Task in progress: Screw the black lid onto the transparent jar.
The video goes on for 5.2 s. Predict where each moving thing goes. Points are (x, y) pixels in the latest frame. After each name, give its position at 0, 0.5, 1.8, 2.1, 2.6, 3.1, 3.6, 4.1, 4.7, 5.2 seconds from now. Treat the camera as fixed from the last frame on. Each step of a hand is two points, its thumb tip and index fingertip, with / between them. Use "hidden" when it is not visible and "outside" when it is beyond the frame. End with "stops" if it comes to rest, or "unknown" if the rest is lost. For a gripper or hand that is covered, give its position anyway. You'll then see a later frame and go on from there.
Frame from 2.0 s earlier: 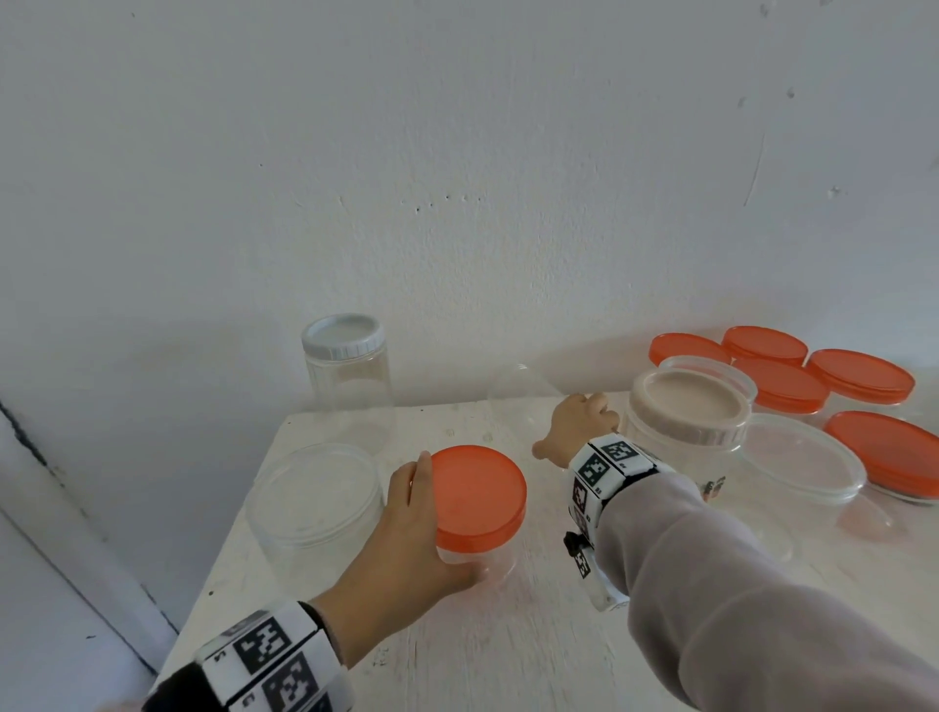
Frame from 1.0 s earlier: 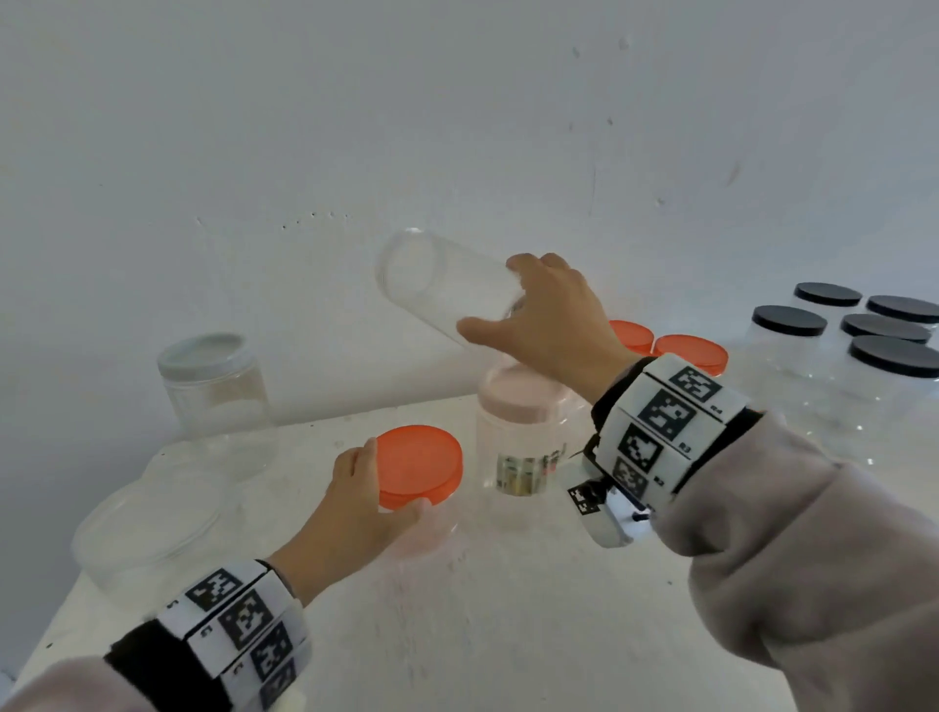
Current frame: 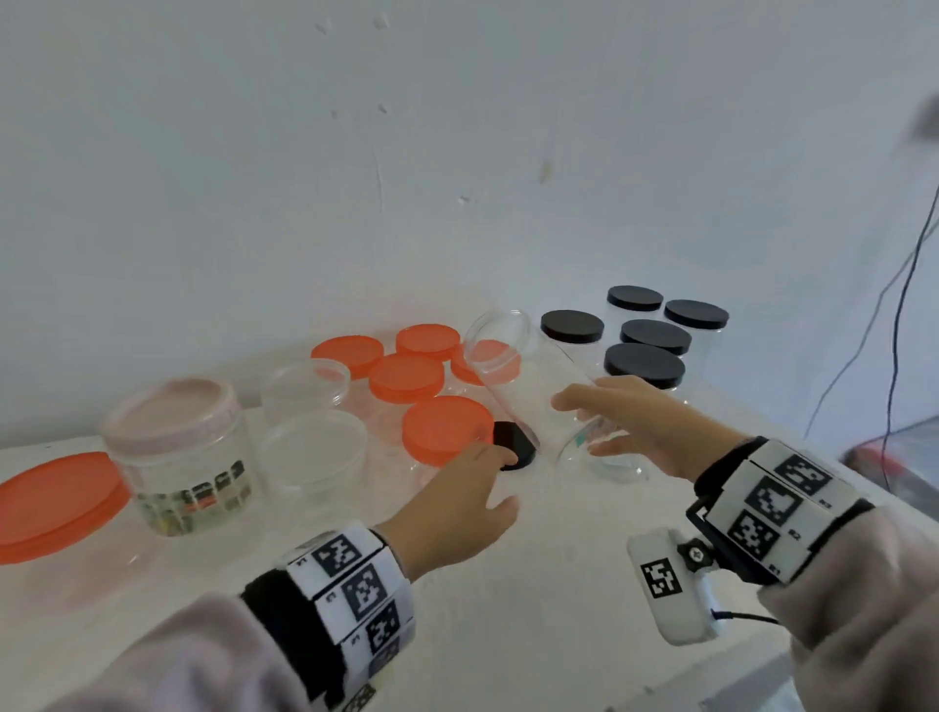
tall transparent jar: (537, 388) (620, 444) (533, 476) (519, 490) (500, 504) (500, 509) (496, 510) (496, 519) stops
black lid: (512, 443) (514, 433) (537, 361) (506, 395) (510, 419) (499, 424) (498, 435) stops
left hand: (522, 488)/(519, 442) (529, 462)/(516, 447) (559, 367)/(543, 382) (535, 414)/(504, 416) (539, 448)/(516, 402) (532, 471)/(448, 356) (524, 502)/(486, 408) (511, 517)/(490, 426) (515, 508)/(489, 413) (510, 512)/(486, 420)
right hand: (550, 409)/(567, 420) (655, 471)/(643, 478) (555, 551)/(541, 465) (523, 542)/(518, 449) (493, 508)/(488, 408) (525, 522)/(500, 408) (478, 483)/(437, 407) (505, 488)/(431, 434) (447, 477)/(468, 428) (504, 491)/(440, 425)

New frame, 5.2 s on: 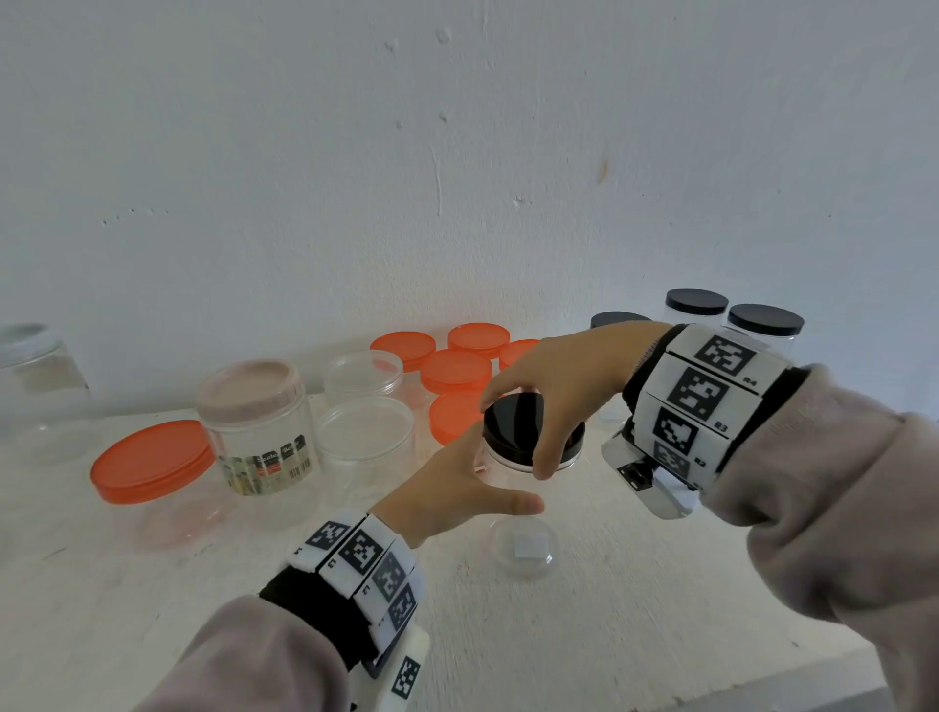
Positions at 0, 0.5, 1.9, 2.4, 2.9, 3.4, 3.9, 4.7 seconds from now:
right hand: (533, 480)/(477, 415) (521, 479)/(471, 412) (544, 478)/(466, 420) (487, 472)/(494, 424) (482, 475)/(490, 420) (541, 480)/(468, 429) (547, 482)/(464, 433) (511, 488)/(476, 422)

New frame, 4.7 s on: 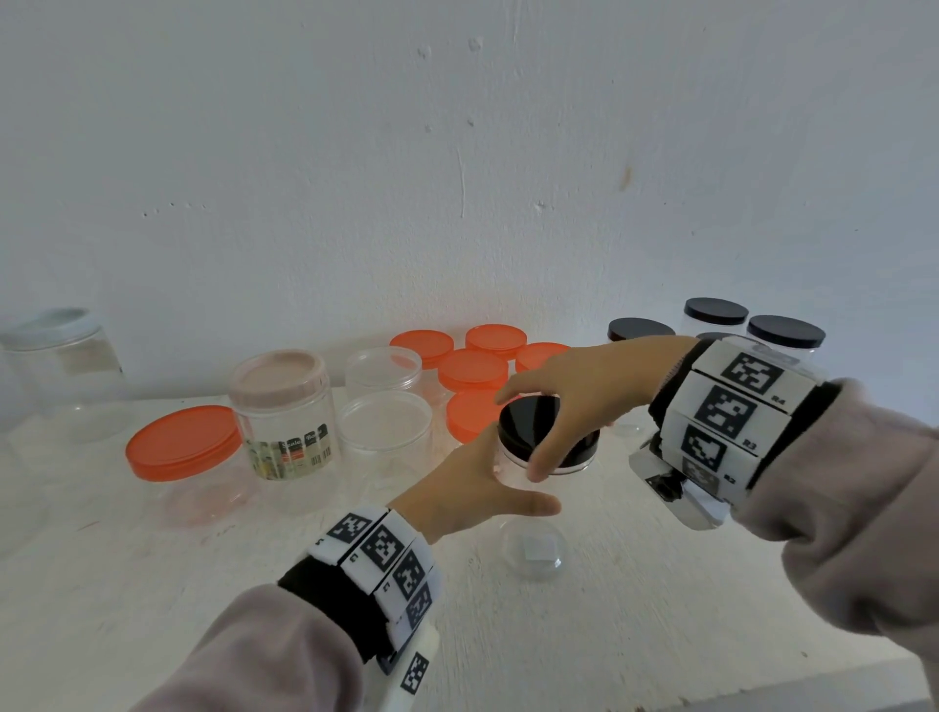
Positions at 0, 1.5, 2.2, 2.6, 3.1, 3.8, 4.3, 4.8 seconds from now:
right hand: (528, 482)/(494, 419) (502, 466)/(537, 440) (519, 476)/(497, 431) (539, 486)/(489, 416) (503, 472)/(543, 427) (519, 473)/(521, 419) (511, 469)/(524, 418) (505, 467)/(529, 421)

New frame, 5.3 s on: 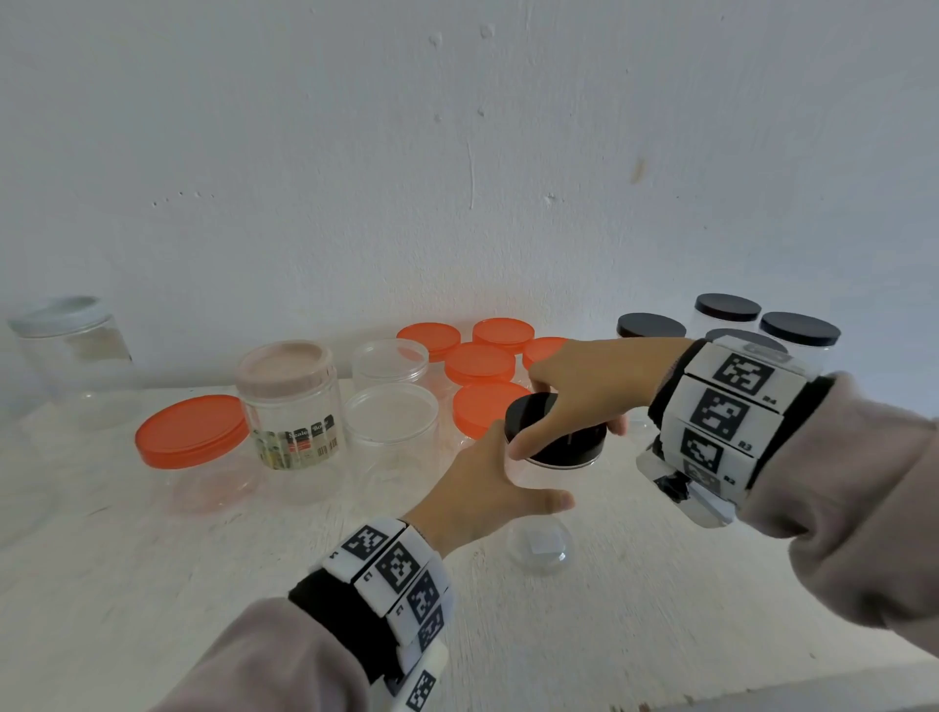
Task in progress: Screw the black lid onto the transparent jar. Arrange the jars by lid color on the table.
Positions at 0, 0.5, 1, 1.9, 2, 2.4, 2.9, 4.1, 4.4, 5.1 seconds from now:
left hand: (569, 494)/(537, 408) (571, 495)/(538, 405) (571, 493)/(538, 406) (573, 492)/(539, 406) (573, 493)/(539, 406) (573, 492)/(538, 406) (573, 492)/(537, 408) (575, 494)/(537, 407) (574, 494)/(540, 407) (532, 495)/(512, 428)
right hand: (506, 459)/(550, 413) (524, 466)/(515, 416) (522, 467)/(523, 421) (545, 472)/(502, 410) (525, 467)/(518, 417) (559, 471)/(498, 412) (548, 474)/(494, 415) (525, 468)/(510, 416) (519, 464)/(534, 434) (520, 448)/(517, 397)

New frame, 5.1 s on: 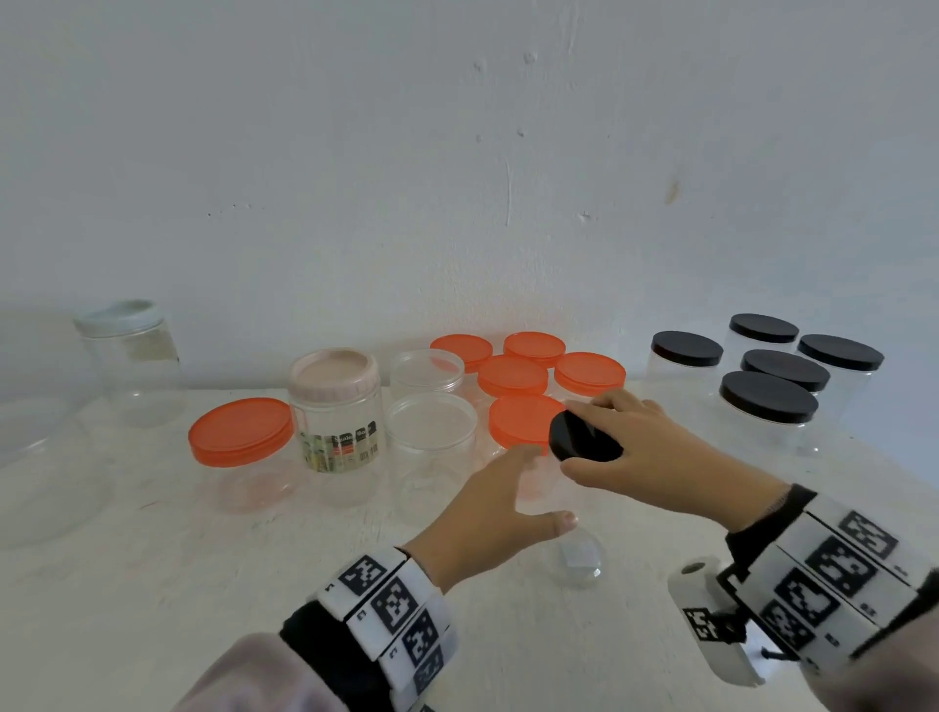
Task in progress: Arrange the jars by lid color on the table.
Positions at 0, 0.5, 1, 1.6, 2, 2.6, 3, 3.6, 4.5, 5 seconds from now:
black lid: (590, 439) (567, 426) stops
labeled jar with pink lid: (337, 421) (337, 421) (337, 421) (329, 421) (280, 323) (217, 343) (211, 338) (194, 334) (192, 316) (192, 316)
jar with pale blue lid: (135, 364) (135, 364) (135, 364) (123, 358) (130, 356) (139, 348) (140, 345) (149, 338) (138, 325) (138, 325)
clear jar with clear lid: (37, 470) (37, 470) (37, 470) (37, 470) (37, 470) (37, 470) (37, 470) (37, 470) (25, 473) (101, 403)
left hand: (573, 508)/(551, 441) (187, 426)/(207, 390) outside (121, 324)/(126, 285) (139, 328)/(146, 285) (143, 325)/(140, 286) (139, 321)/(138, 287) (154, 318)/(139, 281) outside/(81, 389) (90, 403)/(148, 341)
right hand: (562, 461)/(557, 411) (503, 434)/(502, 369) (304, 401)/(286, 339) (318, 421)/(321, 380) (265, 326)/(294, 276) (183, 298)/(226, 287) (191, 328)/(230, 305) (173, 318)/(221, 288) (369, 378)/(404, 348) (390, 394)/(419, 354)

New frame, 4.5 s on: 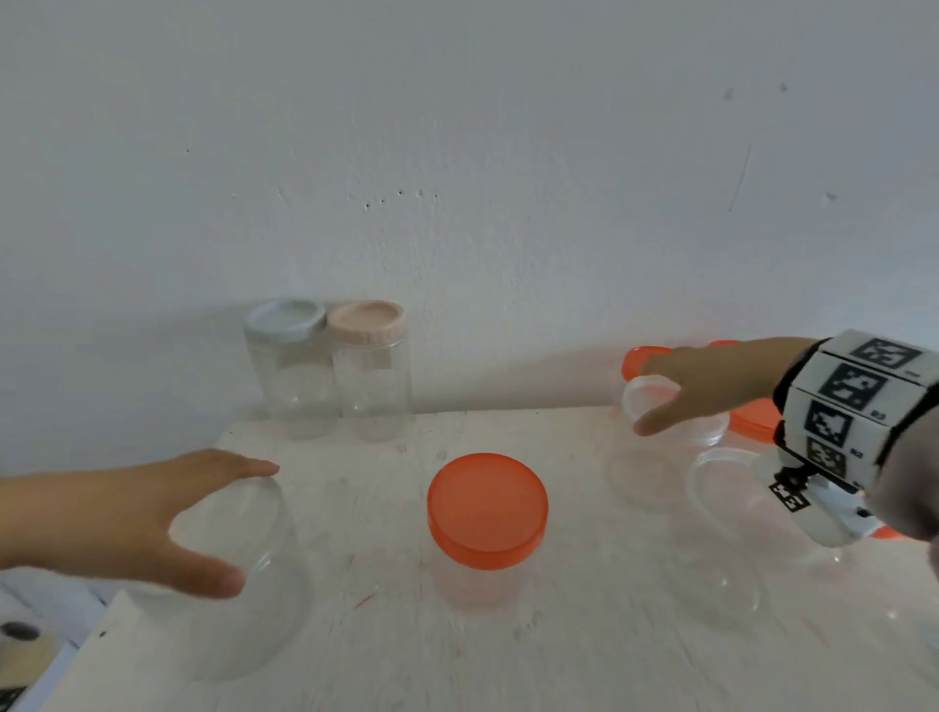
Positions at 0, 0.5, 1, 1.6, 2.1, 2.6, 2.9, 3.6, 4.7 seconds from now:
clear jar with orange lid: (486, 533) (486, 533) (486, 533) (486, 533) (486, 533) (486, 533) (486, 533) (517, 556) (596, 564)
clear jar with clear lid: (223, 575) (304, 473) (474, 381) (464, 379) stops
clear jar with clear lid: (663, 440) (664, 441) (572, 385) (535, 382) (525, 382) (539, 376) stops
clear jar with clear lid: (741, 540) (741, 540) (741, 540) (741, 540) (741, 540) (741, 540) (695, 510) (601, 450) (569, 442)
left hand: (218, 597)/(278, 459) (327, 495)/(348, 387) (498, 390)/(477, 318) (493, 377)/(455, 338) (486, 371)/(447, 352) (499, 343)/(490, 321) (507, 464)/(514, 409) (549, 601)/(522, 455) (619, 459)/(583, 374)
right hand: (632, 428)/(638, 378) (649, 446)/(643, 382) (561, 393)/(549, 336) (516, 375)/(531, 340) (506, 374)/(520, 339) (508, 378)/(516, 341) (615, 496)/(615, 418) (572, 456)/(601, 383) (605, 622)/(609, 456)

